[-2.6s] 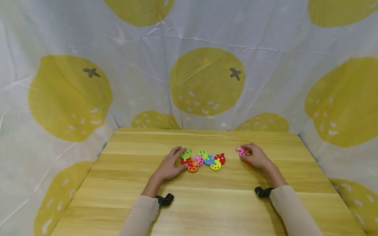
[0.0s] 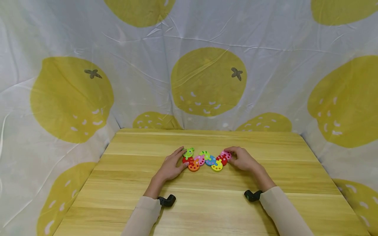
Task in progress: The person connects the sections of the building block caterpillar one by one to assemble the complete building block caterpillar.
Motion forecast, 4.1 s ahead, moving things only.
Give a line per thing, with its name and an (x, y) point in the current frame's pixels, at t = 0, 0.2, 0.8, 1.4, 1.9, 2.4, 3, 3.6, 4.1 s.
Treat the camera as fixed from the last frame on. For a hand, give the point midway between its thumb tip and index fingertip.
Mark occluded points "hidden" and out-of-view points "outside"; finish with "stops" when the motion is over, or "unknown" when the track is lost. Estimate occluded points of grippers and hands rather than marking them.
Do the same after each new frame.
orange caterpillar tail block: (252, 161) (252, 161) (252, 161) (252, 161) (252, 162) (246, 160) (238, 158) (235, 158) (235, 159)
right hand: (224, 156) (223, 156) (230, 156) (245, 161) (247, 163) (241, 161) (233, 159) (230, 159) (230, 160)

